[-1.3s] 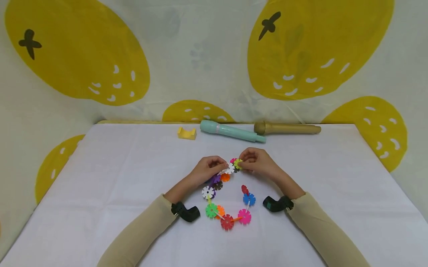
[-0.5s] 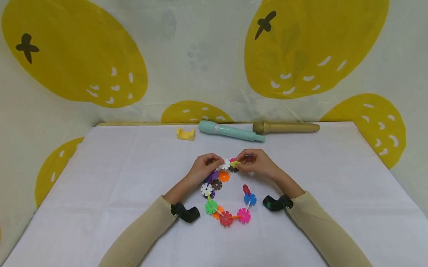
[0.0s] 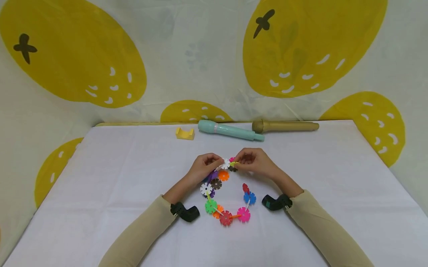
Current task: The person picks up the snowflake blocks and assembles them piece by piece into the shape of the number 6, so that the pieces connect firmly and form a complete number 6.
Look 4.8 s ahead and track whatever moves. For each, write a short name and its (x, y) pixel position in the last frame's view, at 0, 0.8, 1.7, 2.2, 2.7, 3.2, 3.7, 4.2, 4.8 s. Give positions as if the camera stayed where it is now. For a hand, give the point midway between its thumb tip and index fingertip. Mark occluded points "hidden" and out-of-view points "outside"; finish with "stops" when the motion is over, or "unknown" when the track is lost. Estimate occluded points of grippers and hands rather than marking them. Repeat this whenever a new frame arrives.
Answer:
right hand: (239, 166) (236, 169) (239, 167) (240, 166) (243, 164) (243, 164) (242, 164) (247, 172) (250, 192)

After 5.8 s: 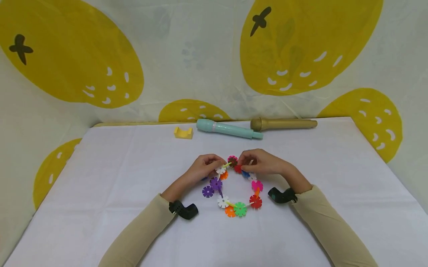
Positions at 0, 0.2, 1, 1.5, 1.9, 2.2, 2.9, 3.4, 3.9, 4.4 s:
yellow snowflake block: (226, 165) (224, 168) (221, 173) (222, 172) (222, 173) (221, 174) (219, 171) (220, 173) stops
right hand: (244, 169) (241, 169) (239, 173) (242, 170) (241, 170) (240, 172) (238, 171) (241, 165) (240, 159) (239, 162)

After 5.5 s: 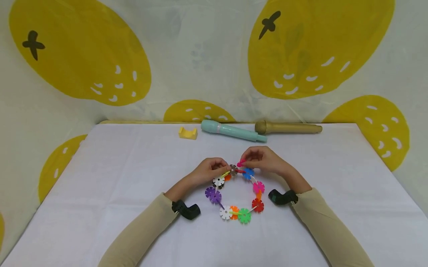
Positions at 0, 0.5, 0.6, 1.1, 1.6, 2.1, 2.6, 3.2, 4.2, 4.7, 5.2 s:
pink snowflake block: (241, 162) (239, 168) (239, 167) (238, 168) (237, 166) (236, 165) (235, 164) (235, 164) (236, 165) stops
blue snowflake block: hidden hidden hidden hidden hidden hidden (253, 153) (254, 155) (244, 158) (242, 161) (241, 163)
right hand: (247, 164) (246, 168) (246, 168) (245, 169) (242, 167) (244, 165) (254, 158) (259, 156) (249, 155) (246, 158) (244, 160)

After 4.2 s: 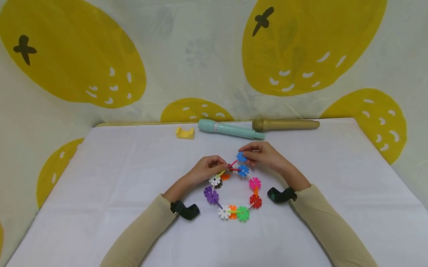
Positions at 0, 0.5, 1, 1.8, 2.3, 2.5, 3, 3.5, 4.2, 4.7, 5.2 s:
multicolored snowflake block chain: (233, 193) (233, 193) (232, 193) (232, 194) (232, 193) (232, 194) (230, 194) (228, 196) stops
yellow snowflake block: (221, 174) (221, 173) (220, 174) (219, 174) (218, 173) (220, 173) (217, 174) (214, 179) (209, 186) stops
brown snowflake block: (228, 168) (228, 169) (227, 170) (226, 171) (226, 169) (227, 170) (224, 170) (221, 173) (212, 178) stops
pink snowflake block: (233, 164) (232, 165) (232, 167) (232, 166) (230, 165) (232, 165) (229, 164) (225, 167) (219, 172) stops
blue snowflake block: (241, 156) (239, 160) (239, 162) (238, 161) (237, 160) (239, 161) (236, 160) (231, 162) (225, 166) stops
orange snowflake block: (225, 177) (225, 177) (225, 177) (225, 177) (225, 177) (225, 177) (225, 177) (225, 177) (225, 177) (230, 162) (231, 160)
left hand: (231, 168) (231, 169) (230, 170) (230, 170) (229, 168) (230, 168) (227, 168) (223, 171) (227, 166) (225, 166) (224, 164)
right hand: (247, 154) (243, 157) (242, 159) (242, 158) (240, 157) (241, 156) (241, 162) (233, 170) (232, 169) (234, 161) (236, 162)

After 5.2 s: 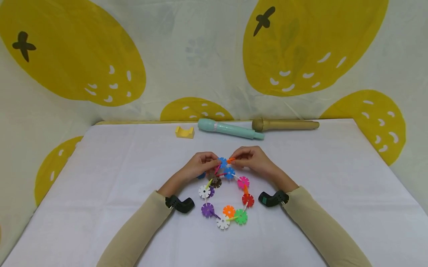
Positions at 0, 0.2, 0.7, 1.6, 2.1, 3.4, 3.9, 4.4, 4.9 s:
multicolored snowflake block chain: (227, 198) (227, 198) (226, 199) (226, 198) (225, 199) (220, 204) stops
yellow snowflake block: (209, 183) (209, 183) (209, 185) (209, 183) (207, 186) (201, 195) stops
brown snowflake block: (212, 174) (212, 174) (212, 177) (212, 175) (209, 178) (203, 186) stops
pink snowflake block: (217, 169) (217, 169) (217, 171) (216, 169) (213, 171) (206, 178) stops
blue snowflake block: (222, 163) (222, 163) (222, 164) (222, 163) (219, 164) (210, 171) stops
orange snowflake block: (231, 160) (230, 161) (230, 163) (230, 160) (226, 161) (217, 167) stops
left hand: (223, 164) (224, 164) (223, 166) (224, 164) (220, 165) (211, 172) stops
right hand: (236, 161) (235, 162) (235, 164) (235, 161) (230, 162) (230, 159) (230, 160) (229, 160) (226, 163)

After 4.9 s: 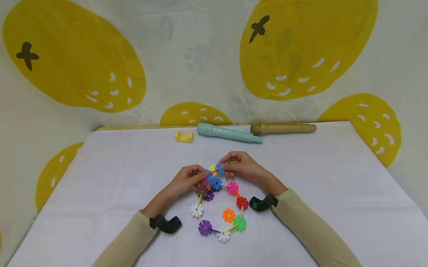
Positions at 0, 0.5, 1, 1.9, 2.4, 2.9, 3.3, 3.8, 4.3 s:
yellow snowflake block: (212, 168) (212, 168) (212, 168) (223, 169) (226, 167) stops

